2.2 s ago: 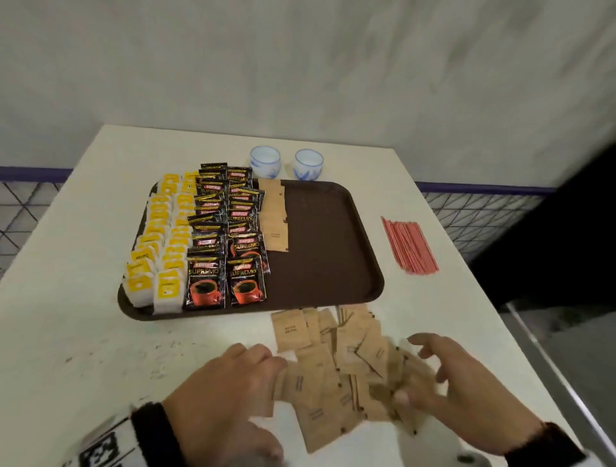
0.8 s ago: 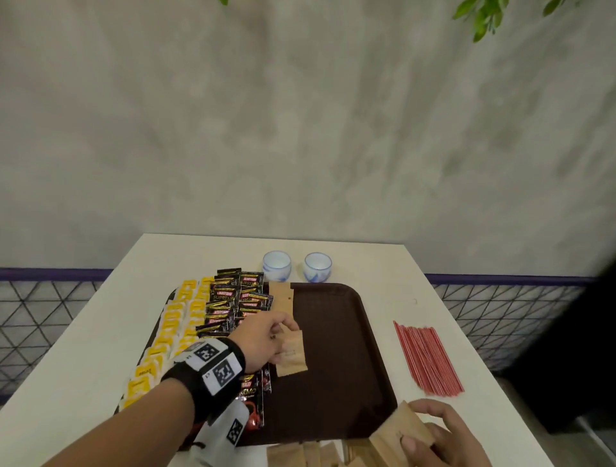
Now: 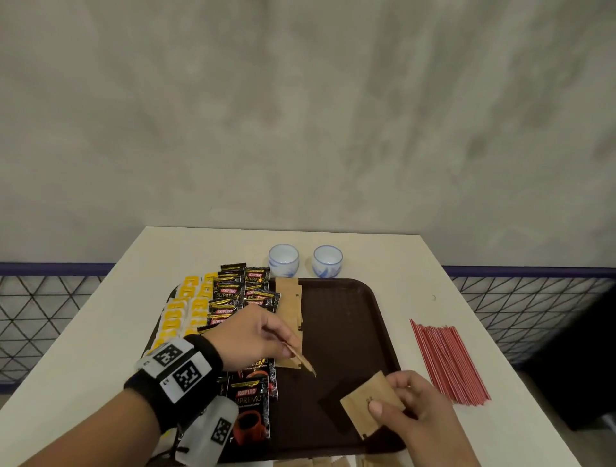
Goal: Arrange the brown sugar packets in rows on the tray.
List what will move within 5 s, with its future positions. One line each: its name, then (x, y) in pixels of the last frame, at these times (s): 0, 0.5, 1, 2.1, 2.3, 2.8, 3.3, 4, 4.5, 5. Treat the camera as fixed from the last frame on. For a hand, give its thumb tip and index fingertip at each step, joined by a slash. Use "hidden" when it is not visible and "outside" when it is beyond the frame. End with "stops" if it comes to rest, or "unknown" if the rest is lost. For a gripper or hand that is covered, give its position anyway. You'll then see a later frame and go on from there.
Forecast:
brown sugar packet: (300, 358) (294, 366) (292, 353) (290, 345) stops
brown sugar packet: (372, 404) (334, 376) (299, 377) (290, 372) (295, 377) (289, 379) (289, 383) (286, 378) (281, 407) (281, 407)
left hand: (293, 352)/(300, 349) (290, 336)/(307, 347) (282, 339)/(300, 339) (276, 333)/(283, 328) (283, 338)/(279, 331) (277, 335)/(275, 327) (286, 346)/(286, 337) (284, 331)/(289, 326) (278, 319)/(272, 318) outside
right hand: (368, 410)/(378, 395) (341, 366)/(334, 353) (305, 372)/(306, 364) (294, 365)/(304, 344) (302, 368)/(314, 334) (294, 368)/(308, 335) (293, 374)/(313, 332) (290, 365)/(302, 340) (297, 356)/(314, 327) outside

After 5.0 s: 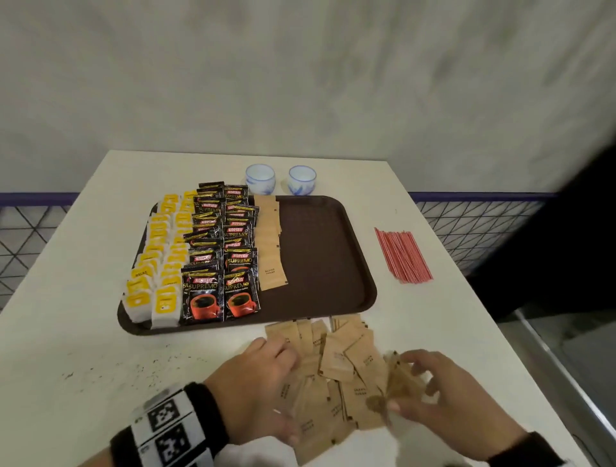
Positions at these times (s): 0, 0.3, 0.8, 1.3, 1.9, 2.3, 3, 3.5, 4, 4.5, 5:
brown sugar packet: (287, 391) (282, 401) (255, 355) (220, 337) (219, 334) (227, 330) (239, 316) (273, 282) (277, 282) (270, 284) (266, 283)
brown sugar packet: (402, 379) (395, 382) (412, 358) (292, 268) (288, 270) (287, 270) (307, 274) (312, 271) (315, 280) (308, 277) (294, 287)
left hand: (308, 432)/(307, 362) (294, 420)/(293, 378) (248, 361)/(269, 337) (217, 344)/(218, 319) (216, 341)/(215, 315) (224, 332)/(221, 315) (236, 319)/(232, 303) (268, 286)/(272, 267) (273, 285)/(276, 260) (261, 282)/(279, 257) (267, 264)/(274, 235)
right hand: (383, 408)/(391, 358) (381, 419)/(394, 365) (412, 374)/(407, 349) (291, 267)/(287, 261) (291, 268)/(277, 258) (281, 274)/(280, 257) (317, 259)/(310, 260) (322, 277)/(324, 263) (325, 280)/(322, 268) (317, 276)/(315, 264) (306, 290)/(298, 277)

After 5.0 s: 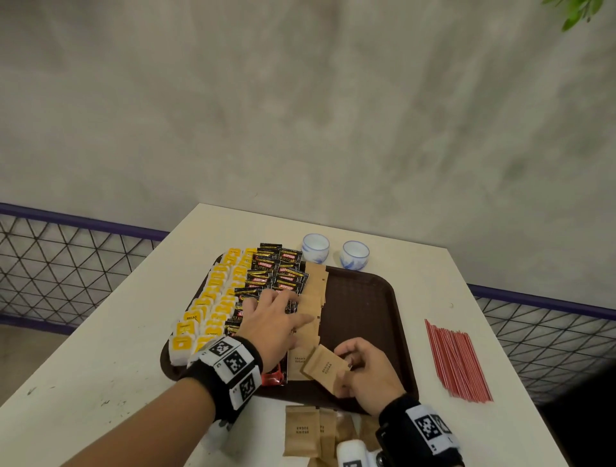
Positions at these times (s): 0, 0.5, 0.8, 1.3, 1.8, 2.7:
brown sugar packet: (326, 369) (325, 366) (314, 373) (304, 369) (304, 364) (304, 364)
brown sugar packet: hidden hidden hidden hidden outside (378, 407)
left hand: (304, 336)/(316, 308) (282, 370)/(301, 342) (264, 372)/(293, 328) (282, 365)/(301, 330) (309, 393)/(313, 370) (283, 375)/(281, 329)
right hand: (338, 375)/(333, 358) (335, 357)/(330, 344) (325, 354)/(313, 345) (312, 343)/(301, 339) outside (386, 414)/(382, 410)

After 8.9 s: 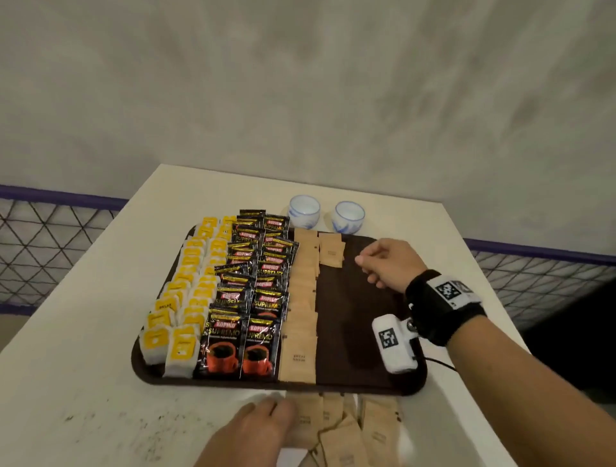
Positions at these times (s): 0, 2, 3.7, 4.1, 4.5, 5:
brown sugar packet: hidden hidden (369, 287) (336, 264) (331, 266) (332, 276)

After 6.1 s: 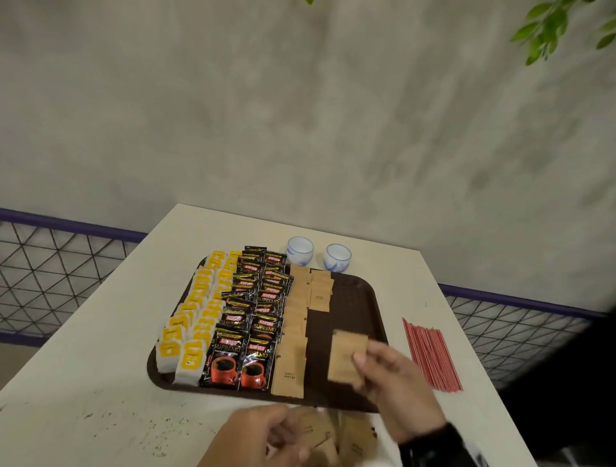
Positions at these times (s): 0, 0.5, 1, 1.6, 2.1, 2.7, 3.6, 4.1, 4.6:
brown sugar packet: (347, 358) hidden hidden (321, 300) (321, 300) (321, 300) (321, 300) hidden hidden
brown sugar packet: hidden hidden hidden outside outside (374, 461) (324, 306) (320, 306) (322, 313)
brown sugar packet: hidden hidden hidden hidden hidden hidden hidden (328, 434) (313, 377)

